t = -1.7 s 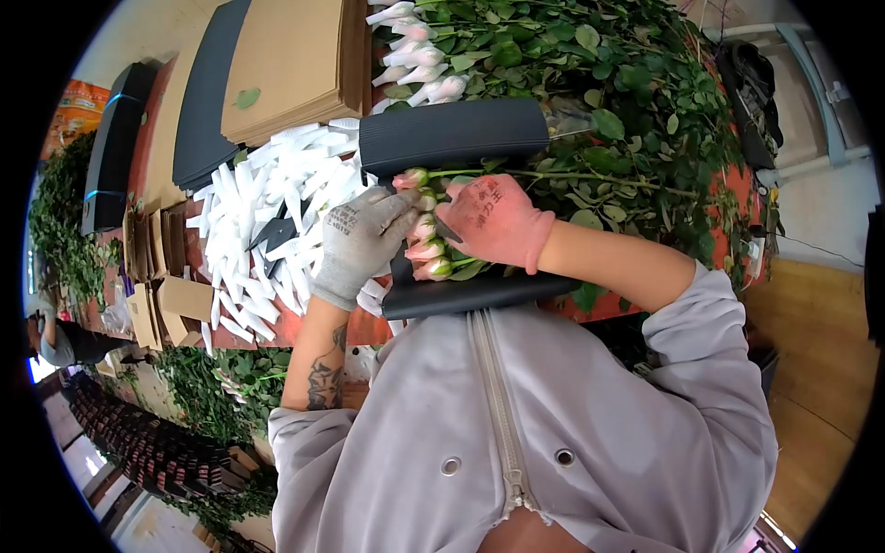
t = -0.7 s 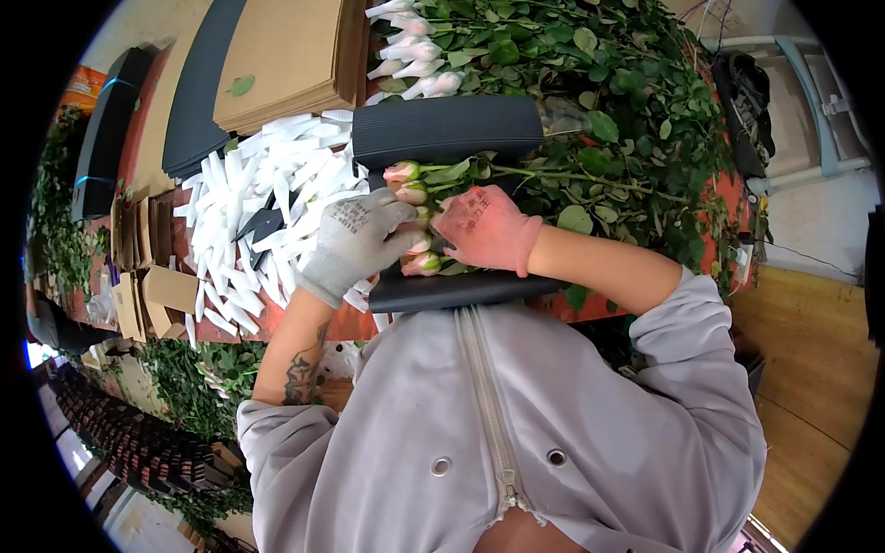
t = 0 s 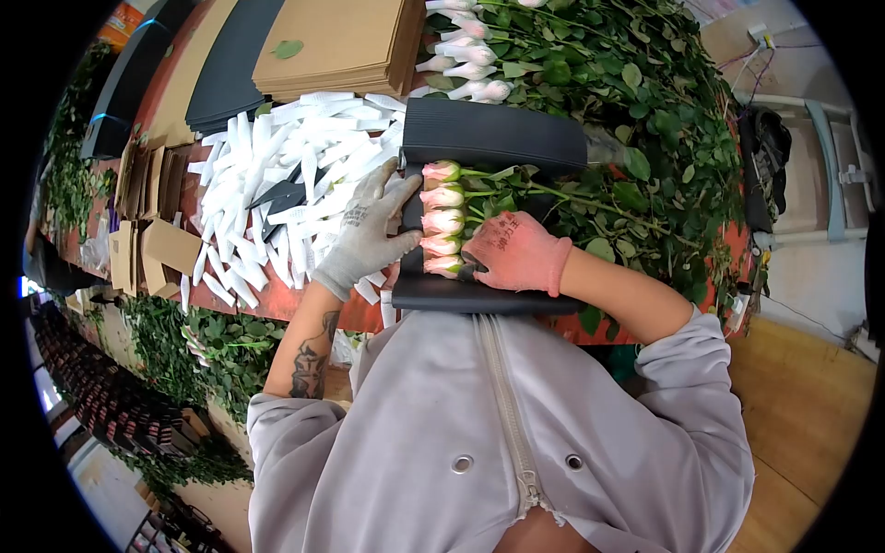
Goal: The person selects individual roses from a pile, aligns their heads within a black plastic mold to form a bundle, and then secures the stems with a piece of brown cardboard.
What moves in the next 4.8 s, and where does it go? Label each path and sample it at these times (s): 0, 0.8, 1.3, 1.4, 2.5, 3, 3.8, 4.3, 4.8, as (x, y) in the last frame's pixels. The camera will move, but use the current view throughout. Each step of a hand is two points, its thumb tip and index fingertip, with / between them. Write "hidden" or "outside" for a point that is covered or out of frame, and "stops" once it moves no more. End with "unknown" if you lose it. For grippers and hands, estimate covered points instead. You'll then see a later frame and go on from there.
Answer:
black corrugated sheet: (495, 134) (495, 134) (495, 134) (495, 134) (495, 134) (495, 134) (486, 196) (477, 194) (489, 199)
black stapler: (282, 195) (282, 195) (282, 195) (282, 195) (282, 195) (282, 195) (282, 195) (282, 195) (288, 177)
left hand: (419, 237)/(415, 176) (426, 252)/(421, 176) (403, 222)/(399, 202) (404, 227)/(401, 221) (352, 252)/(357, 249) (372, 290)/(371, 269) (425, 200)/(399, 148) (379, 165)/(370, 151) (288, 188)/(273, 158)
right hand: (480, 273)/(482, 252) (479, 270)/(480, 253) (476, 272)/(477, 255) (476, 272)/(477, 256) (593, 160)/(594, 126) (662, 145)/(669, 81) (496, 240)/(477, 202) (468, 254)/(459, 199) (467, 255)/(464, 200)

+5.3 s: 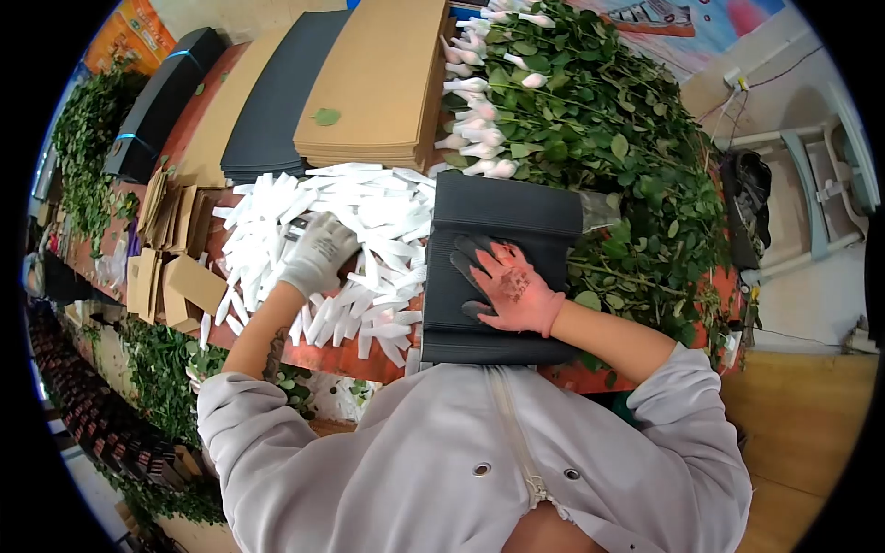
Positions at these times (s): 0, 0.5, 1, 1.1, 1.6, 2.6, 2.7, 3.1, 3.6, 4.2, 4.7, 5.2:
black stapler: (300, 225) (381, 223) (392, 205) (393, 210) (345, 216) (346, 249) stops
small brown cardboard piece: (195, 283) (195, 283) (195, 283) (195, 283) (195, 283) (247, 241) (400, 282) (485, 286) (476, 285) (471, 290) stops
bunch of roses with white net sleeves: hidden hidden hidden hidden hidden hidden hidden hidden hidden (535, 109) (570, 60) (576, 56)
left hand: (335, 270)/(349, 240) (357, 230)/(334, 187) (379, 214)/(348, 172) (379, 202)/(356, 174) (352, 218)/(331, 179) (248, 271)/(244, 259) (368, 306)/(368, 288) (476, 372)/(479, 322) (490, 359)/(479, 312) (511, 253)/(503, 226) (510, 113)/(510, 98) (522, 84)/(515, 86)
right hand: (480, 315)/(479, 270) (476, 315)/(476, 268) (472, 309)/(469, 263) (472, 308)/(465, 260) (476, 314)/(477, 268) (483, 317)/(474, 267) (489, 323)/(479, 282) (512, 286)/(516, 293) (518, 279)/(523, 266) (534, 134)/(538, 128) (594, 86)/(589, 74) (609, 91)/(597, 78)

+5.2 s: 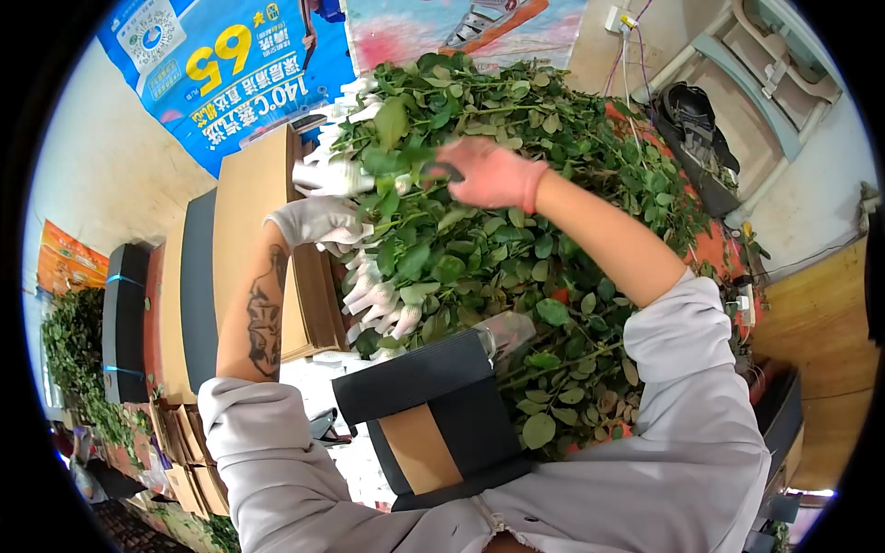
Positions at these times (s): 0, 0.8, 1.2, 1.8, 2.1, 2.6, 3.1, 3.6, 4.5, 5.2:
bunch of roses with white net sleeves: (394, 169) (407, 166) (423, 149) (428, 144) (423, 149) (397, 191) (441, 141) (707, 40) hidden (448, 124)
left hand: (364, 233)/(363, 233) (410, 297)/(392, 285) (376, 270)/(383, 269) (378, 270)/(377, 252) (391, 281)/(384, 261) (368, 249)/(381, 248) (405, 242)/(401, 226) (411, 266)/(405, 257) (385, 250)/(389, 239) (372, 253)/(377, 224)
right hand: (450, 187)/(434, 174) (447, 186)/(446, 158) (459, 178)/(453, 148) (465, 171)/(458, 137) (465, 180)/(458, 146) (440, 205)/(428, 181) (466, 173)/(461, 119) (690, 65)/(681, 51) unknown

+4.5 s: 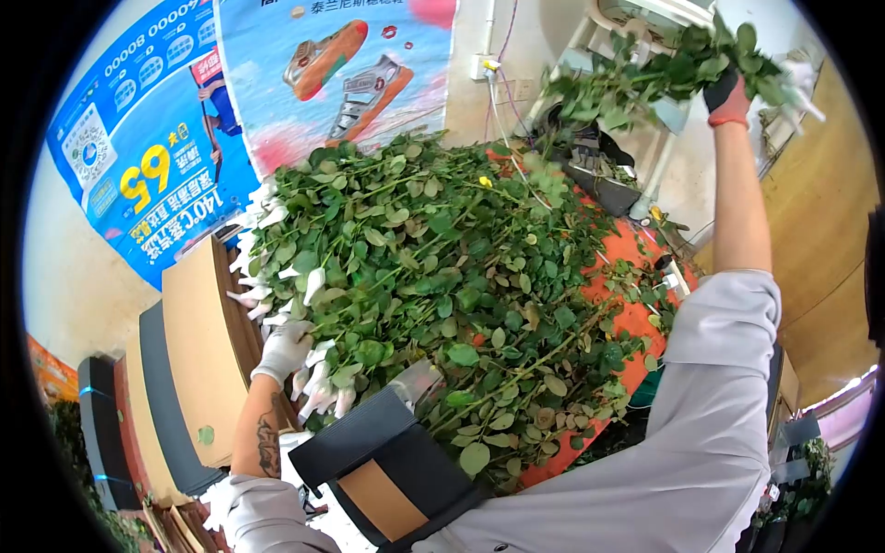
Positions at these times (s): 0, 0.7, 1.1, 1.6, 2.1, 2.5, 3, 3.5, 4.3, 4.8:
bunch of roses with white net sleeves: (712, 62) (325, 220) (358, 194) (672, 43) (320, 230) (343, 205) (663, 48) (624, 58) (652, 94) (648, 102)
leafy clump of net-sleeved roses: hidden hidden hidden hidden hidden hidden hidden (320, 234) (347, 237) (329, 265)
left hand: (306, 336)/(308, 326) (294, 340)/(294, 315) (269, 327)/(253, 292) (309, 345)/(298, 324) (261, 296)/(282, 292) (262, 287)/(280, 280) (287, 266)/(273, 244) (300, 258)/(289, 235) (323, 264)/(328, 249) (289, 245)/(290, 235)
right hand: (705, 65)/(712, 43) (364, 215)/(342, 186) (389, 189)/(384, 173) (657, 58)/(653, 44) (365, 234)/(338, 209) (384, 213)/(360, 193) (706, 39)/(699, 18) (634, 67)/(626, 50) (657, 92)/(656, 77) (651, 103)/(657, 90)

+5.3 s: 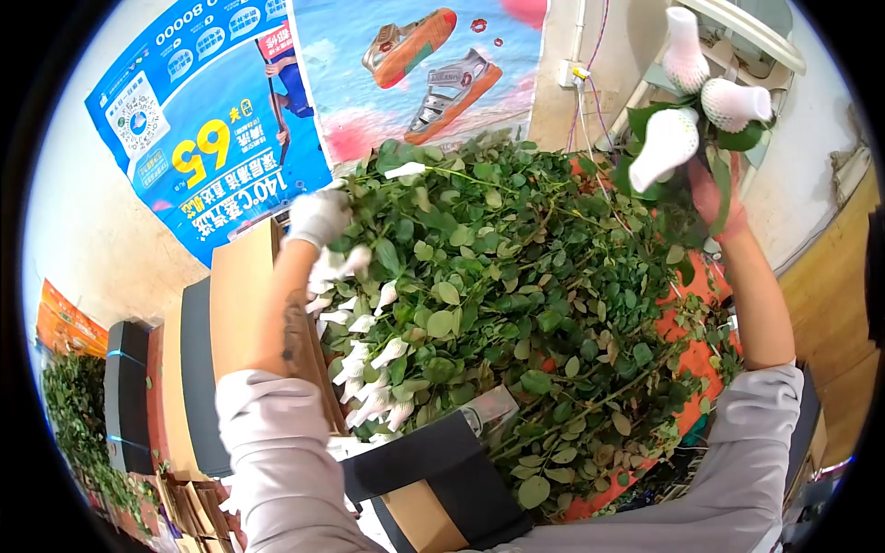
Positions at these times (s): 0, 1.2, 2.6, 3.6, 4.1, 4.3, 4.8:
bunch of roses with white net sleeves: (691, 138) outside outside hidden (797, 95) (773, 108) (702, 153)
leafy clump of net-sleeved roses: (408, 270) hidden hidden hidden hidden hidden (420, 232)
left hand: (346, 217)/(339, 210) (415, 279)/(407, 238) (439, 331)/(423, 294) (284, 288)/(306, 278) (417, 342)/(425, 345) (362, 295)/(357, 284) (390, 264)/(379, 212)

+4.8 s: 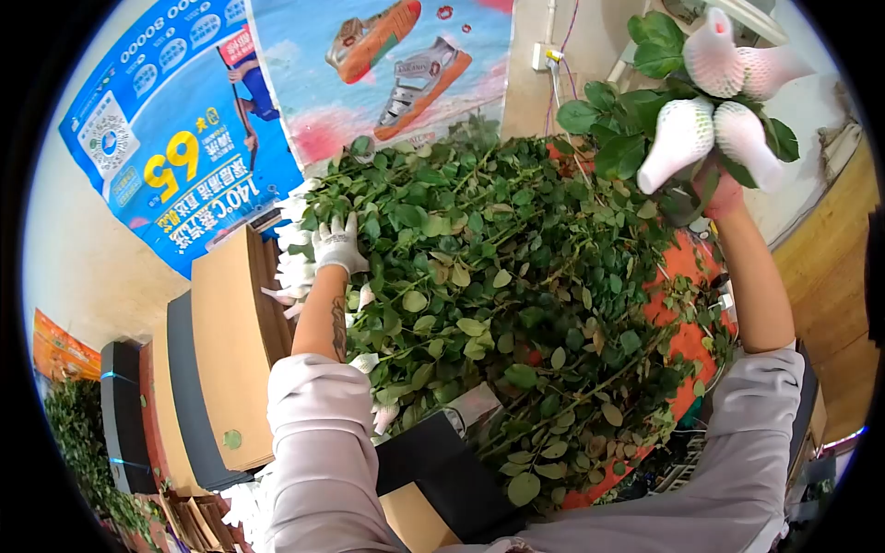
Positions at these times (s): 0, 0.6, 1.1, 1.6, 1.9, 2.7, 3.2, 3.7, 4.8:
bunch of roses with white net sleeves: (684, 131) (709, 132) (711, 125) (704, 128) (726, 135) (711, 138) (707, 135) (685, 170) (722, 187)
leafy clump of net-sleeved roses: (394, 228) (387, 191) (381, 209) (418, 248) (392, 189) (398, 272) (396, 273) (382, 250) (382, 250)
left hand: (365, 264)/(350, 212) (350, 226)/(362, 205) (354, 233)/(345, 210) (403, 271)/(386, 254) (352, 221)/(358, 207) (369, 321)/(363, 287) (374, 295)/(373, 287) (333, 278)/(320, 260) (311, 237)/(302, 209)
right hand: (688, 147)/(686, 121) (701, 141)/(707, 123) (709, 145)/(716, 125) (701, 154)/(706, 134) (717, 157)/(723, 138) (713, 169)/(716, 150) (708, 170)/(711, 151) (690, 188)/(686, 166) (732, 200)/(731, 169)

